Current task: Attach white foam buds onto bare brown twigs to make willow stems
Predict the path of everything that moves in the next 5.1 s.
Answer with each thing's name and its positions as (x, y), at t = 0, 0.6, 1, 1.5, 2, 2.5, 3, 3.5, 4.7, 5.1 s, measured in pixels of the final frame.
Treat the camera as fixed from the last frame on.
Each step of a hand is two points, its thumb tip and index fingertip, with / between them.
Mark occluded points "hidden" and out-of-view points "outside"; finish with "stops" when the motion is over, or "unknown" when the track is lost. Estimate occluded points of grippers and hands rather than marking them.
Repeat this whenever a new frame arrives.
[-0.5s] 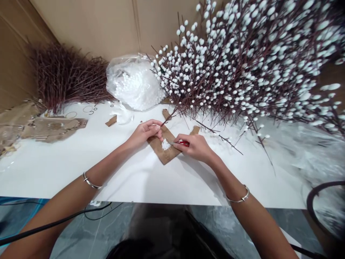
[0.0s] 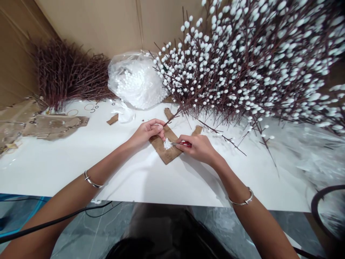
bare brown twig: (172, 118) (174, 119) (175, 120) (176, 120) (176, 121) (177, 122) (177, 122) (176, 122) (178, 124) (178, 124)
red-handled thread snips: (183, 144) (183, 145) (182, 147) (179, 150) (183, 146) (182, 149) (181, 148) (181, 146) (179, 150) (177, 152)
left hand: (165, 127)/(165, 126) (166, 128)/(166, 127) (167, 129)/(167, 128) (168, 130)/(167, 129) (168, 130)/(167, 129) (167, 130)/(168, 130) stops
right hand: (179, 145)/(177, 145) (178, 147)/(177, 147) (177, 149)/(177, 149) (177, 151)/(175, 152) (179, 147)/(179, 146) (179, 150)/(178, 151) (177, 149)/(178, 151) (176, 149)/(176, 148) (173, 153)/(173, 152) (172, 154)/(171, 155)

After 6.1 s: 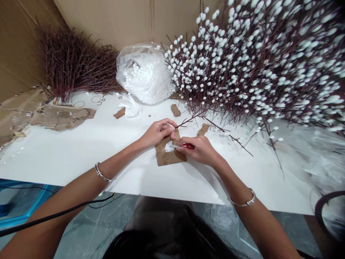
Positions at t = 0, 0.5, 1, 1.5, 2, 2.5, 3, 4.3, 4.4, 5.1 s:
red-handled thread snips: (184, 146) (182, 148) (182, 147) (183, 144) (182, 145) (182, 148) (181, 150) (181, 150) stops
right hand: (178, 148)/(177, 148) (176, 149)/(174, 149) (176, 148)/(175, 148) (177, 146)/(176, 145) (177, 147)/(176, 146) (176, 150)/(175, 150) (175, 150)/(175, 152) (176, 150)/(175, 151) (176, 151)/(174, 152) (175, 154)/(174, 154)

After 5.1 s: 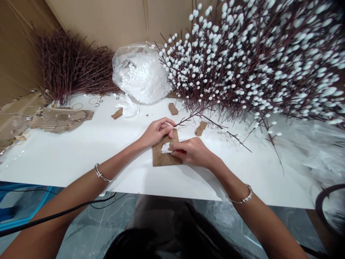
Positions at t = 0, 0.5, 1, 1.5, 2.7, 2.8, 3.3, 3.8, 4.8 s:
bare brown twig: (184, 120) (183, 119) (181, 116) (179, 106) (184, 111) (184, 112) (186, 114) stops
red-handled thread snips: (178, 151) (182, 143) (184, 136) (200, 126) (212, 120) stops
left hand: (175, 126)/(175, 126) (175, 127)/(175, 126) (173, 124)/(172, 124) (170, 121)/(169, 122) (173, 124)/(173, 126) stops
right hand: (173, 152)/(172, 153) (174, 146)/(174, 144) (178, 141)/(177, 136) (192, 126)/(192, 123) (206, 119)/(207, 116) stops

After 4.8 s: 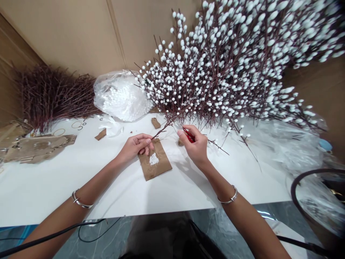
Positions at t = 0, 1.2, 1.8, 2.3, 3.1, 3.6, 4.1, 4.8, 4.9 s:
bare brown twig: (162, 129) (162, 129) (161, 127) (156, 129) stops
red-handled thread snips: (187, 133) (186, 132) (187, 132) (186, 133) (165, 144) stops
left hand: (153, 140)/(153, 140) (153, 140)/(153, 140) (152, 139)/(152, 139) (141, 136)/(142, 138) (151, 140)/(152, 141) (152, 141)/(152, 143) (151, 141)/(151, 143) (141, 135)/(142, 141) (143, 134)/(145, 140)
right hand: (179, 132)/(181, 130) (182, 132)/(182, 128) (182, 131)/(182, 127) (180, 133)/(181, 129) (161, 145)/(160, 141) stops

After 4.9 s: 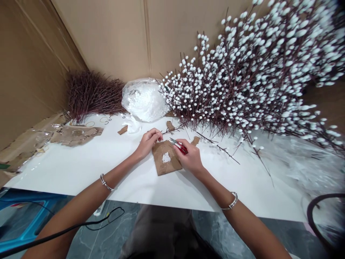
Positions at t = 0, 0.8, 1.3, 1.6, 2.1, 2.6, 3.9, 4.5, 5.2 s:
bare brown twig: (172, 131) (173, 130) (174, 129) (174, 129) (169, 131) (170, 123) (185, 139) (187, 148) (181, 156)
left hand: (161, 133)/(161, 139) (164, 133)/(166, 135) (167, 137)/(166, 136) (169, 140)/(166, 139) (157, 137)/(157, 130) (162, 135)/(159, 127) (174, 149)/(173, 143) (171, 143)/(177, 134) (174, 145)/(177, 142)
right hand: (175, 146)/(174, 143) (175, 147)/(175, 144) (174, 149)/(172, 146) (174, 148)/(171, 141) (183, 139)/(181, 137) (186, 137)/(182, 135) (190, 136)/(187, 134) (191, 137)/(189, 138) (178, 150)/(174, 151)

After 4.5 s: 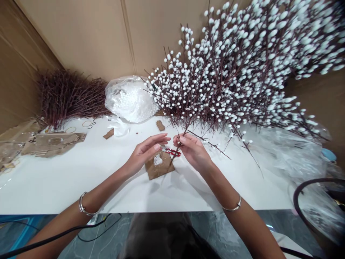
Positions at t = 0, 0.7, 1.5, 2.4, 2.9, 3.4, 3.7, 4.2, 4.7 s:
bare brown twig: (177, 150) (171, 159) (171, 160) (172, 160) (173, 158) (173, 156) (174, 156) (174, 157) (174, 154)
left hand: (159, 146)/(166, 135) (163, 147)/(166, 144) (165, 149)/(166, 144) (160, 145)/(162, 143) (147, 131)/(144, 143) (142, 128)/(139, 142) (148, 132)/(147, 136) (125, 109)/(127, 115) (130, 106)/(129, 108)
right hand: (180, 138)/(179, 139) (167, 152)/(164, 154) (166, 153)/(164, 154) (169, 149)/(167, 153) (173, 143)/(172, 145) (175, 142)/(173, 143) (176, 140)/(175, 142) stops

